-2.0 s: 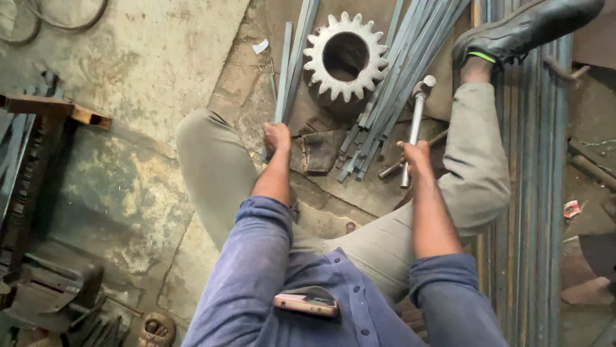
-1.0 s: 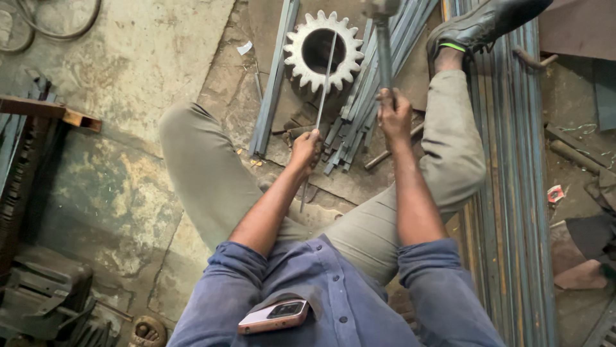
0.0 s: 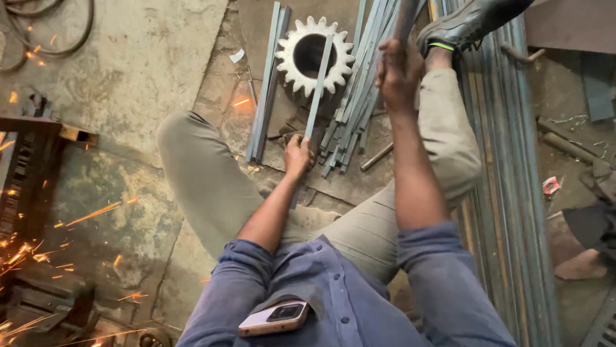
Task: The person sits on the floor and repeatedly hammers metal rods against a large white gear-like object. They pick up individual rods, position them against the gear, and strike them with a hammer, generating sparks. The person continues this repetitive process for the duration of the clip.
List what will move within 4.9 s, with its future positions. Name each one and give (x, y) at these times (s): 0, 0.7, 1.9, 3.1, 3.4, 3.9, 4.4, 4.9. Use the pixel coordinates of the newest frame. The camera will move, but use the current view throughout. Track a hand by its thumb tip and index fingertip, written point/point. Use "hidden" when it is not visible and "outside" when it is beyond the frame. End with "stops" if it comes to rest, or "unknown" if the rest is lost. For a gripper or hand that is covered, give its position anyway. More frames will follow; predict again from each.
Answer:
flat grey metal rod: (311, 122) (304, 113) (276, 108) (291, 70) (317, 15) (335, 35) (355, 2) (351, 10)
steel-handled hammer: (404, 24) (371, 96) (434, 78) (380, 131) (387, 144) (383, 144) (382, 143) (378, 147)
left hand: (307, 137)/(308, 141) (307, 124)/(305, 129) (282, 117)/(280, 111) (295, 69)/(299, 63) (299, 16)/(292, 15) (320, 90)/(329, 91) (354, 17)/(366, 26) (351, 43)/(360, 56)
right hand: (392, 48)/(382, 55) (359, 119)/(366, 127) (436, 70)/(427, 54) (378, 106)/(374, 121) (393, 115)/(384, 129) (392, 116)/(381, 129) (389, 116)/(379, 129) (388, 114)/(375, 132)

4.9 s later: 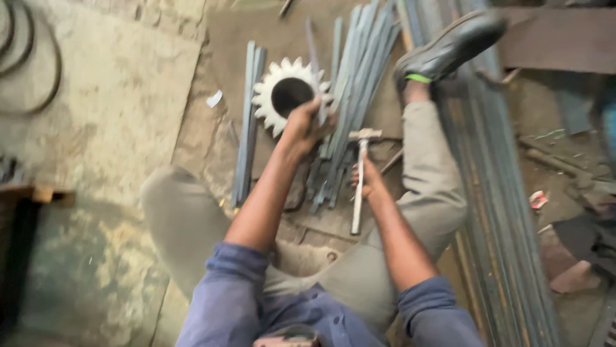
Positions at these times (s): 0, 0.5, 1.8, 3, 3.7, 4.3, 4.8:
flat grey metal rod: (314, 66) (302, 82) (321, 101) (321, 87) (311, 90) stops
steel-handled hammer: (360, 179) (359, 179) (380, 183) (374, 141) (363, 146) (361, 150) (359, 151)
left hand: (318, 94)/(328, 105) (284, 146)/(289, 153) (311, 167)/(311, 164) (307, 159)/(304, 156) (312, 162)/(308, 161) (306, 164)/(303, 165) (305, 164)/(303, 159)
right hand: (365, 148)/(355, 165) (346, 165)/(350, 167) (370, 199)/(369, 183) (370, 135)/(374, 123) (357, 141)/(360, 129) stops

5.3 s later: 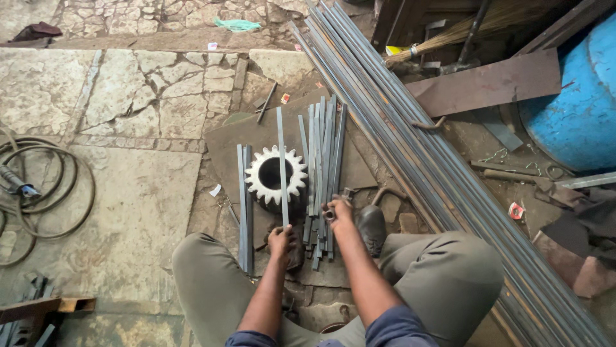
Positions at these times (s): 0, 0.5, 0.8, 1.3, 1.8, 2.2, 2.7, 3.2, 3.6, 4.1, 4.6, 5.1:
flat grey metal rod: (282, 169) (284, 159) (286, 159) (286, 160) (289, 167) (293, 167) (284, 146) (275, 140) (281, 143) (281, 149) (285, 152) (289, 153)
steel-handled hammer: (335, 206) (340, 203) (330, 197) (327, 196) (341, 198) (343, 194) (348, 207) (344, 206) (347, 206) (347, 209) (347, 211) (342, 214)
left hand: (290, 223)/(289, 224) (286, 214)/(280, 216) (286, 221)/(283, 226) (284, 220)/(278, 222) (285, 223)/(277, 219) (299, 201)/(305, 201) (281, 158)/(293, 162) (274, 154)/(290, 159) (279, 158)/(291, 160) (276, 162)/(290, 160) (282, 171)/(296, 166) (293, 174)/(306, 171)
right hand: (329, 201)/(333, 192) (343, 191)/(337, 197) (326, 184)/(325, 204) (322, 181)/(322, 197) (338, 181)/(334, 189) (343, 176)/(338, 185) (352, 188)/(342, 197) (364, 197)/(346, 203) (359, 198)/(343, 205) (353, 201)/(339, 208) stops

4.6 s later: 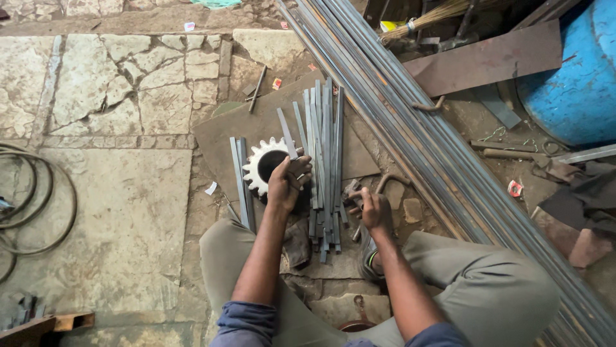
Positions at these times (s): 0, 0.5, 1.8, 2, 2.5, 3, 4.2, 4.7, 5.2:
flat grey metal rod: (288, 138) (293, 139) (281, 136) (289, 156) (283, 147) (283, 152) (281, 134) (290, 167) (300, 190)
steel-handled hammer: (360, 197) (355, 200) (358, 200) (356, 200) (362, 195) (357, 196) (354, 209) (357, 222) (350, 187)
left hand: (287, 159)/(300, 152) (299, 162)/(311, 157) (287, 154)/(301, 155) (297, 177)/(305, 181) (286, 181)/(294, 193) (288, 171)/(298, 169) (286, 147)/(295, 150) (295, 195)/(301, 202) (303, 198)/(310, 208)
right hand: (366, 187)/(350, 196) (365, 188)/(348, 195) (373, 193)/(359, 199) (367, 191)/(355, 193) (384, 178)/(366, 195) (373, 179)/(358, 189) (355, 218)/(364, 198) (346, 221)/(350, 224) (351, 203)/(348, 203)

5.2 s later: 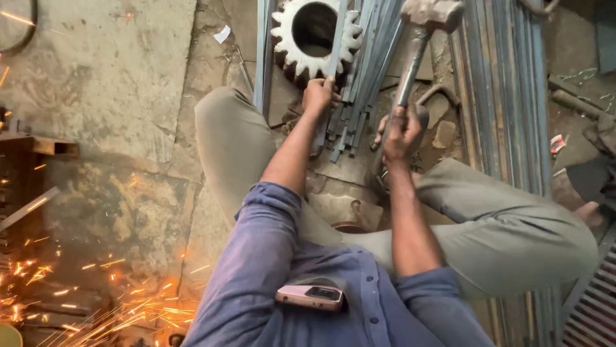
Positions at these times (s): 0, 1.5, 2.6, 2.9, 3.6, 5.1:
flat grey metal rod: (333, 63) (331, 76) (375, 74) (375, 70) (323, 68) (336, 22)
steel-handled hammer: (406, 85) (371, 67) (379, 59) (374, 91) outside (369, 83)
left hand: (333, 74)/(336, 90) (321, 129)/(321, 139) (381, 98)/(383, 101) (354, 90)/(358, 90) (322, 120)/(328, 142) (324, 93)/(332, 92)
right hand: (399, 106)/(393, 104) (378, 82)/(370, 100) (372, 90)/(380, 87) (369, 94)/(371, 101) (435, 7)/(413, 3) (363, 118)/(379, 104)

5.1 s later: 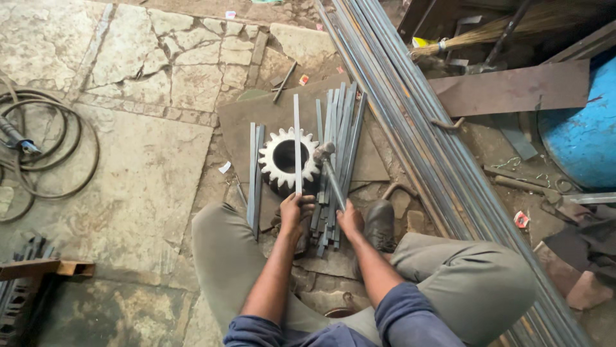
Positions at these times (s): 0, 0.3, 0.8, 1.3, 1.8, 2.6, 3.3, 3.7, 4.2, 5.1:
flat grey metal rod: (297, 147) (296, 142) (294, 126) (295, 120) (290, 112) (294, 129) (302, 146) (305, 148) (306, 128) (302, 153)
steel-handled hammer: (334, 183) (333, 184) (335, 182) (335, 184) (338, 184) (334, 182) (339, 149) (335, 171) (332, 186) (332, 185)
left hand: (298, 194)/(306, 193) (298, 179)/(307, 182) (292, 153)/(308, 151) (296, 146)/(312, 145) (289, 133)/(306, 135) (298, 142)/(309, 148) (304, 183)/(305, 201) (306, 186)/(309, 204) (307, 153)/(320, 157) (306, 168)/(310, 178)
right hand: (336, 209)/(347, 197) (335, 211)/(346, 198) (336, 209)/(347, 200) (337, 210)/(345, 203) (339, 212)/(348, 205) (333, 212)/(340, 213) (330, 180)/(328, 179) (336, 195)/(343, 208) (332, 203)/(340, 213) (332, 203)/(342, 219)

